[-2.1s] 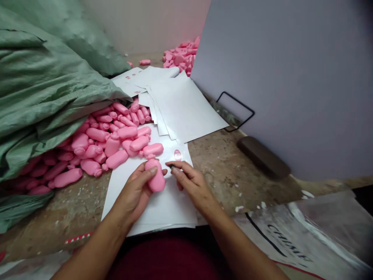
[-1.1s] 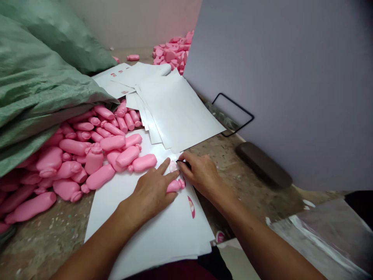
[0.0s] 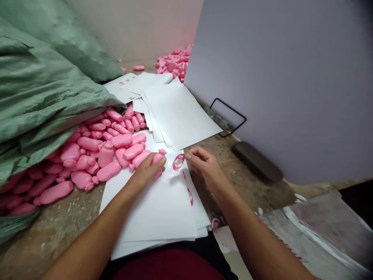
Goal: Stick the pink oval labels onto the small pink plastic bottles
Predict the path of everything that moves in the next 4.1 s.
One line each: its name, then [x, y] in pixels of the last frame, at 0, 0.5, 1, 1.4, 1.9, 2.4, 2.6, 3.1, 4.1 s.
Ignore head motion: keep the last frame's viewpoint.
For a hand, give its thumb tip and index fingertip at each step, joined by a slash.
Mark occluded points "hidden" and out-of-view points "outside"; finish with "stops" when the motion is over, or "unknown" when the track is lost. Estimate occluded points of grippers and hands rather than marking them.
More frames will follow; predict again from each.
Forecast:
small pink plastic bottle: [158, 161] [143, 192] [150, 201] [153, 205] [153, 204] [151, 203] [151, 201] [139, 206] hidden
small black pointed tool: [183, 170] [182, 188] hidden hidden hidden hidden [184, 191] [172, 192] [147, 238]
pink oval label: [178, 162] [162, 195] [165, 200] [156, 210] [155, 208] [155, 208] [152, 203] [140, 207] hidden
left hand: [167, 157]/[165, 160] [162, 191]/[151, 175] [148, 181]/[152, 177] [141, 181]/[161, 183] [141, 182]/[161, 183] [159, 195]/[158, 184] [161, 201]/[155, 182] [135, 195]/[142, 188] [107, 178]/[114, 164]
right hand: [182, 155]/[189, 162] [175, 188]/[175, 188] [170, 197]/[174, 200] [160, 207]/[164, 210] [158, 205]/[163, 208] [163, 202]/[161, 201] [174, 192]/[171, 189] [170, 196]/[168, 194] [144, 232]/[142, 231]

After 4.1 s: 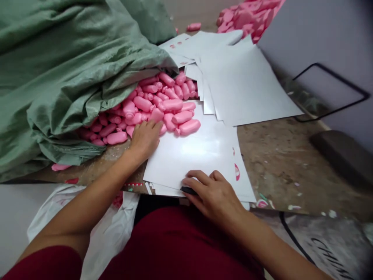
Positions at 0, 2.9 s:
white glossy backing sheet: [192, 154] [188, 168]
left hand: [155, 136]/[160, 126] [164, 167]/[171, 165]
right hand: [187, 185]/[184, 184] [175, 200]/[177, 184]

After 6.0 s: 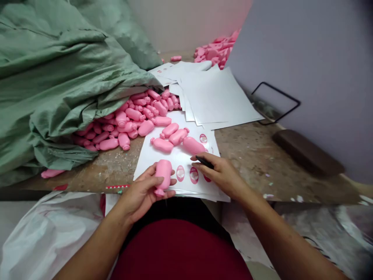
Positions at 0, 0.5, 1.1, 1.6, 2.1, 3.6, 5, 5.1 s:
small pink plastic bottle: [163, 176] [151, 163] [141, 159] [158, 167] [163, 162] [170, 174] [174, 179] [175, 186]
small black pointed tool: [204, 162] [192, 174] [201, 171] [195, 169] [191, 168] hidden [192, 172] [192, 168]
pink oval label: [180, 173] [180, 173] [180, 173] [180, 173] [180, 173] [174, 179] [176, 182] [176, 188]
left hand: [166, 178]/[166, 165] [153, 160]/[145, 151] [148, 157]/[140, 145] [168, 156]/[162, 152] [172, 156]/[165, 151] [162, 152]/[177, 159] [185, 194]/[182, 168] [185, 192]/[185, 170]
right hand: [195, 163]/[191, 161] [189, 171]/[182, 172] [195, 170]/[193, 172] [189, 166]/[188, 167] [187, 165]/[187, 167] [178, 170]/[180, 176] [179, 171]/[185, 166] [177, 170]/[186, 164]

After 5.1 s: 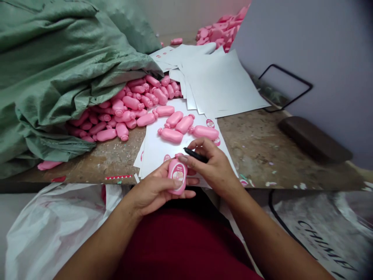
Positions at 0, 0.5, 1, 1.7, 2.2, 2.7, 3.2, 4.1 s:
small pink plastic bottle: [171, 135] [171, 135] [171, 134] [154, 144] [156, 143] [156, 144] [165, 157] [166, 160]
small black pointed tool: [196, 156] [209, 145] [197, 157] [183, 158] [181, 157] [180, 157] hidden hidden
left hand: [188, 180]/[188, 159] [99, 192]/[103, 177] [180, 137]/[176, 135] [162, 138]/[154, 134] [164, 138]/[157, 133] [162, 139]/[159, 138] [157, 137]/[172, 143] [161, 142]/[173, 146]
right hand: [180, 158]/[188, 153] [201, 144]/[199, 146] [192, 154]/[189, 156] [178, 155]/[178, 157] [175, 154]/[176, 157] [172, 155]/[179, 159] [173, 154]/[178, 160] [173, 155]/[179, 163]

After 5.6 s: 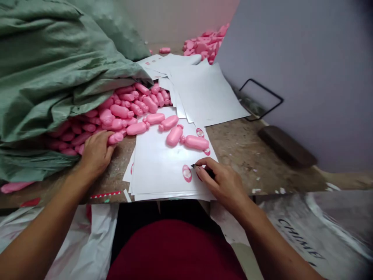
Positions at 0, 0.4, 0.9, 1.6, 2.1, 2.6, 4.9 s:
small pink plastic bottle: [114, 138] [172, 159] [171, 158] [167, 155] [168, 158] [172, 176] hidden
small black pointed tool: [204, 170] [202, 170] [199, 170] [200, 170] hidden hidden [230, 174]
pink oval label: [187, 173] [187, 173] [187, 173] [187, 173] [193, 170] [175, 181] hidden
left hand: [119, 142]/[117, 137] [183, 156]/[176, 154] [182, 154]/[176, 153] [174, 150]/[172, 150] [176, 152]/[172, 151] [159, 150]/[180, 156] [137, 181]/[135, 163]
right hand: [196, 167]/[194, 168] [195, 167]/[194, 169] [194, 166]/[193, 168] [194, 166]/[194, 168] [196, 161]/[206, 169] [179, 171]/[184, 178] [225, 161]/[223, 168]

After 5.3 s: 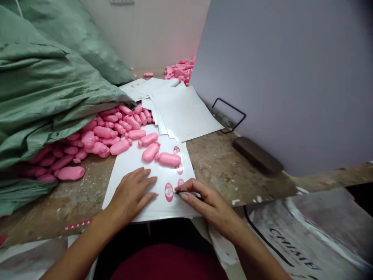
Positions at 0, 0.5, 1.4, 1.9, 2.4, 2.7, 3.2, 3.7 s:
small pink plastic bottle: [169, 159] [173, 166] [153, 175] [150, 174] [151, 176] [154, 187] [149, 202] [150, 202]
small black pointed tool: [189, 194] [190, 171] [182, 187] [184, 188] hidden hidden hidden [181, 191]
pink oval label: [169, 192] [169, 192] [169, 192] [169, 192] [172, 188] [165, 197] [157, 202] [157, 203]
left hand: [155, 189]/[158, 177] [166, 171]/[173, 165] [161, 170]/[158, 166] [158, 168]/[156, 167] [158, 170]/[156, 168] [151, 166]/[162, 168] [144, 172]/[164, 178] [152, 178]/[163, 178]
right hand: [183, 190]/[181, 195] [184, 173]/[182, 172] [177, 184]/[179, 188] [178, 184]/[180, 187] [174, 180]/[185, 186] [169, 185]/[174, 189] [162, 190]/[168, 199] [162, 189]/[168, 197]

